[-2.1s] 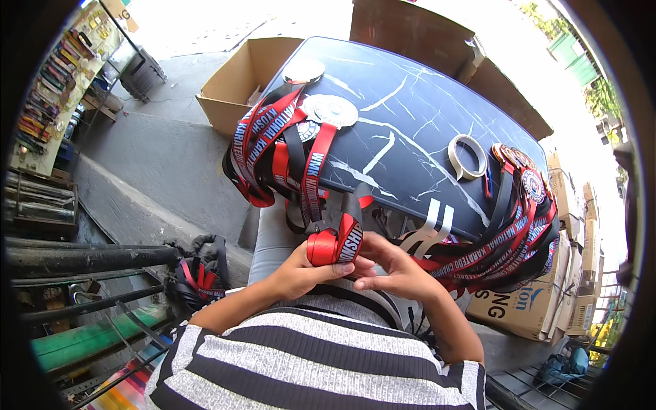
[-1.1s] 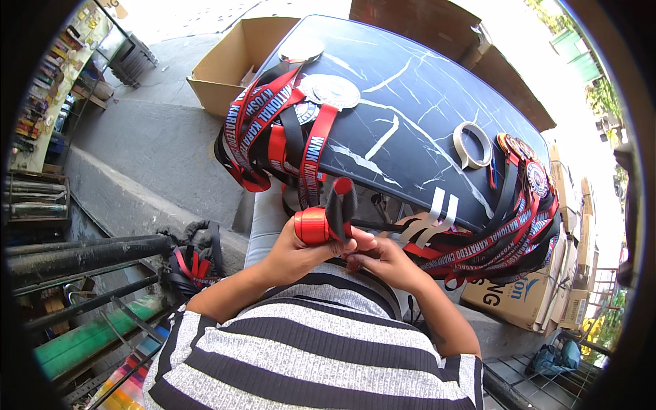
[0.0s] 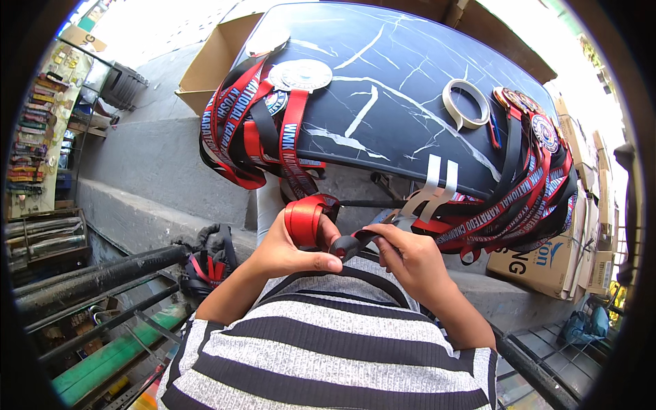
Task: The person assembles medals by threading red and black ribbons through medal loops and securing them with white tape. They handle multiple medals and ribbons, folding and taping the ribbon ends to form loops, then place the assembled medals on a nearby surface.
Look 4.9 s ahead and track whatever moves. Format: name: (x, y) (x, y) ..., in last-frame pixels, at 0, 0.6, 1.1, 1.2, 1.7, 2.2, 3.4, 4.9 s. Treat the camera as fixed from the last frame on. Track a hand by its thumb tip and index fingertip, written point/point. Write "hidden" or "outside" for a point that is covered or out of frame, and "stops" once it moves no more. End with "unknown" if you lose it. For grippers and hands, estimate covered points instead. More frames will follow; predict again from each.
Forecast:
bundle of red and black ribbons: (311, 222) (296, 212) (308, 215) (304, 214) (309, 208) (323, 222) (343, 252) (354, 234)
left hand: (340, 266)/(333, 247) (327, 212)/(308, 213) (333, 248)/(335, 237) (333, 244)/(331, 233) (316, 214)/(326, 212) (358, 267)/(355, 240) (323, 326)/(352, 299) (342, 250)/(347, 216)
right hand: (377, 244)/(371, 230) (361, 280)/(357, 262) (380, 240)/(372, 227) (379, 241)/(372, 227) (368, 251)/(361, 250) (350, 279)/(353, 227) (367, 240)/(338, 225) (363, 251)/(348, 211)

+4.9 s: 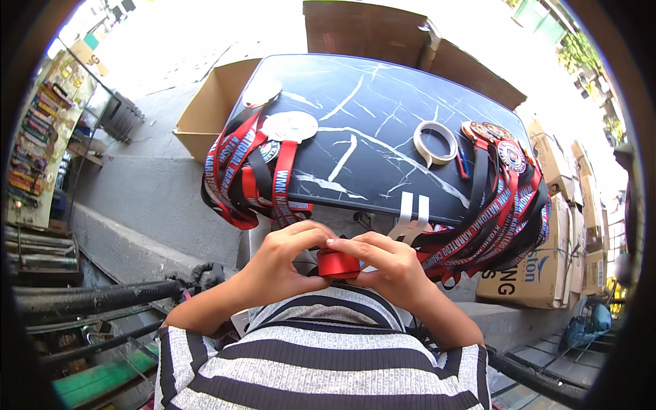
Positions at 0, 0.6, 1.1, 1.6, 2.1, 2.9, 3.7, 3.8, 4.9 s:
bundle of red and black ribbons: (338, 263) (358, 241) (291, 242) (182, 230) (177, 232) (175, 227) (191, 200) (190, 198) (186, 185)
left hand: (328, 278)/(332, 248) (363, 272)/(359, 236) (230, 268)/(263, 259) (55, 242)/(66, 135) (42, 229)/(65, 134) (22, 250)/(65, 127) (26, 265)/(99, 118) (27, 267)/(100, 118) unknown
right hand: (347, 279)/(332, 243) (364, 261)/(360, 218) (307, 272)/(313, 181) (287, 263)/(280, 239) (299, 261)/(297, 238) (291, 248)/(288, 236) (287, 255)/(277, 232) (278, 257)/(271, 221) (289, 241)/(282, 235)

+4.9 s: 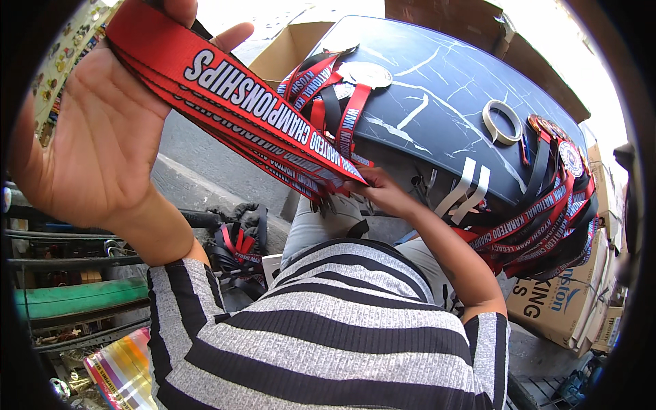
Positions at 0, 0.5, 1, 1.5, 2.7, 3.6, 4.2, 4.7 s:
bundle of red and black ribbons: (251, 113) (259, 112) (253, 112) (253, 116) (252, 108) (252, 120) (374, 147) (430, 102)
right hand: (344, 187)/(337, 181) (330, 209)/(329, 177) (341, 183)/(336, 174) (331, 212)/(327, 193) (345, 183)/(340, 168) (340, 200)/(343, 177) (330, 208)/(328, 186) (348, 207)/(356, 179)

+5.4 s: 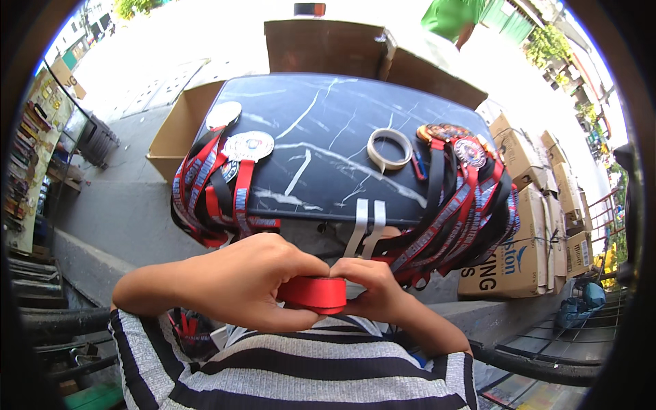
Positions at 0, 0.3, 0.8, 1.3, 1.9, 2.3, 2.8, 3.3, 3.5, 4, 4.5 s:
bundle of red and black ribbons: (315, 293) (308, 307) (304, 303) (306, 295) (302, 297) (293, 303) (281, 286) (200, 315) (182, 301) (256, 267) (281, 262)
left hand: (310, 318)/(311, 292) (284, 323)/(302, 295) (296, 325)/(303, 286) (291, 312)/(300, 284) (292, 324)/(295, 295) (283, 324)/(290, 300) (269, 323)/(265, 313) (200, 322)/(175, 307) (195, 316)/(155, 275) (275, 268)/(250, 257) (286, 280)/(281, 258)
right hand: (329, 307)/(324, 282) (333, 319)/(326, 295) (325, 328)/(315, 296) (321, 316)/(319, 293) (317, 310)/(312, 295) (310, 333)/(322, 307) (314, 281)/(300, 250) (276, 295)/(266, 260) (269, 294)/(257, 264) (275, 278)/(267, 246) (297, 282)/(292, 248)

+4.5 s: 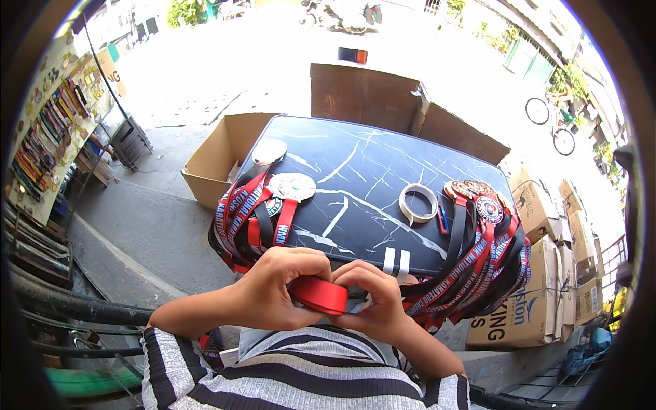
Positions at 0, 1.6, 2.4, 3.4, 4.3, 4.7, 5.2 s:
bundle of red and black ribbons: (319, 295) (318, 310) (346, 308) (336, 320) (328, 310) (329, 305) (337, 304)
strip of white tape: (390, 261) (390, 261) (390, 261) (390, 261) (392, 275) (368, 302) (339, 297)
left hand: (322, 310)/(321, 291) (322, 324)/(317, 311) (339, 324)/(351, 302) (339, 318)/(330, 326) (334, 309)/(335, 321) (332, 302)/(339, 315) (331, 308)/(346, 308)
right hand: (328, 314)/(330, 284) (331, 332)/(327, 299) (349, 330)/(358, 301) (344, 335)/(345, 312) (396, 285)/(394, 284) (371, 310)/(377, 310) (354, 307)/(350, 313)

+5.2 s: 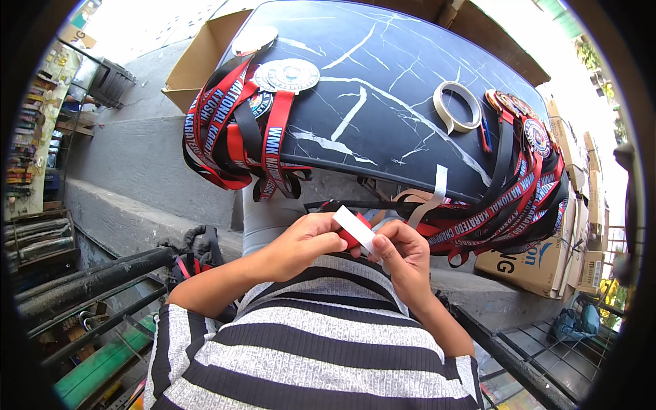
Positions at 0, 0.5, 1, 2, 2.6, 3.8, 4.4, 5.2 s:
bundle of red and black ribbons: (352, 234) (359, 227) (368, 238) (356, 232) (339, 265) (355, 275) (364, 292) (370, 285)
strip of white tape: (356, 229) (359, 224) (369, 254) (336, 251) (340, 282) (359, 283) (387, 270) (398, 267)
left hand: (345, 240)/(364, 238) (365, 235)/(368, 242) (372, 243)/(374, 251) (348, 241)/(347, 241) (346, 272)/(335, 218) (327, 286)/(346, 262) (334, 305)/(355, 277) (372, 289)/(376, 219)
right hand: (375, 240)/(369, 246) (371, 237)/(371, 247) (377, 245)/(390, 258) (365, 251)/(378, 168) (372, 284)/(352, 255) (371, 246)/(361, 250) (376, 256)/(360, 259) (385, 257)/(376, 255)

